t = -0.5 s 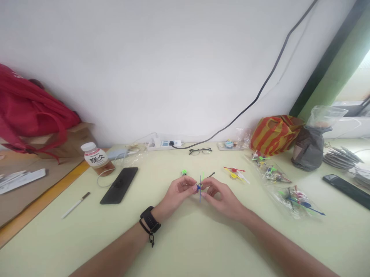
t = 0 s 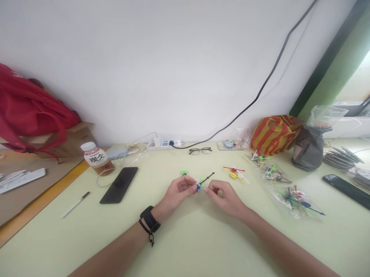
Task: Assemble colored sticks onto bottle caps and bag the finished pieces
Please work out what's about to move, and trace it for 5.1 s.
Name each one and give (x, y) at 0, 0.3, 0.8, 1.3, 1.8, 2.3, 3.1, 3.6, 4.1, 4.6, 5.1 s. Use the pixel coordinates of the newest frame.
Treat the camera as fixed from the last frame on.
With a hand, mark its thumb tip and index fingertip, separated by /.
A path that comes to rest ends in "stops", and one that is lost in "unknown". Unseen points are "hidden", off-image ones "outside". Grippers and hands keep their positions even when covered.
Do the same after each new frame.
blue stick with blue cap: (199, 187) (198, 188) (204, 190) (230, 181) (232, 178) stops
black bottle cap: (184, 175) (184, 175) (184, 175) (186, 177) (190, 182) (195, 188) (197, 187) (195, 186) (200, 194) (202, 194) (199, 187)
black plastic stick: (208, 178) (208, 178) (208, 178) (208, 178) (205, 181) (209, 180) (194, 189) (198, 190) (203, 192) (202, 197) (201, 189)
green bottle cap: (184, 172) (184, 172) (184, 172) (187, 176) (190, 180) (193, 177) (199, 173) stops
left hand: (197, 187)/(196, 185) (198, 187)/(197, 186) (199, 187)/(201, 188) (191, 188)/(190, 173) (187, 177)/(188, 174) (196, 185)/(197, 188) (201, 192)/(203, 185) (199, 193)/(197, 188) (203, 199)/(200, 194) (202, 196)/(203, 194) (199, 191)/(198, 185)
right hand: (205, 188)/(215, 199) (204, 195)/(201, 188) (208, 196)/(210, 199) (230, 181)/(232, 184) (215, 186)/(208, 184) (215, 181)/(215, 185) (205, 189)/(202, 189) (201, 191)/(200, 185) (206, 184)/(204, 181) (208, 181)/(206, 176) (207, 190)/(208, 168)

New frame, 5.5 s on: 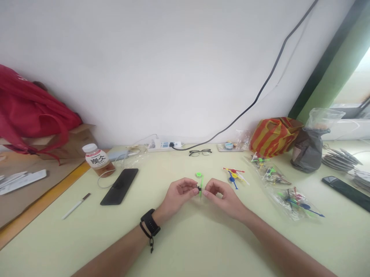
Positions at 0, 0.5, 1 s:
right hand: (204, 191)/(209, 196) (206, 191)/(203, 181) (205, 191)/(213, 204)

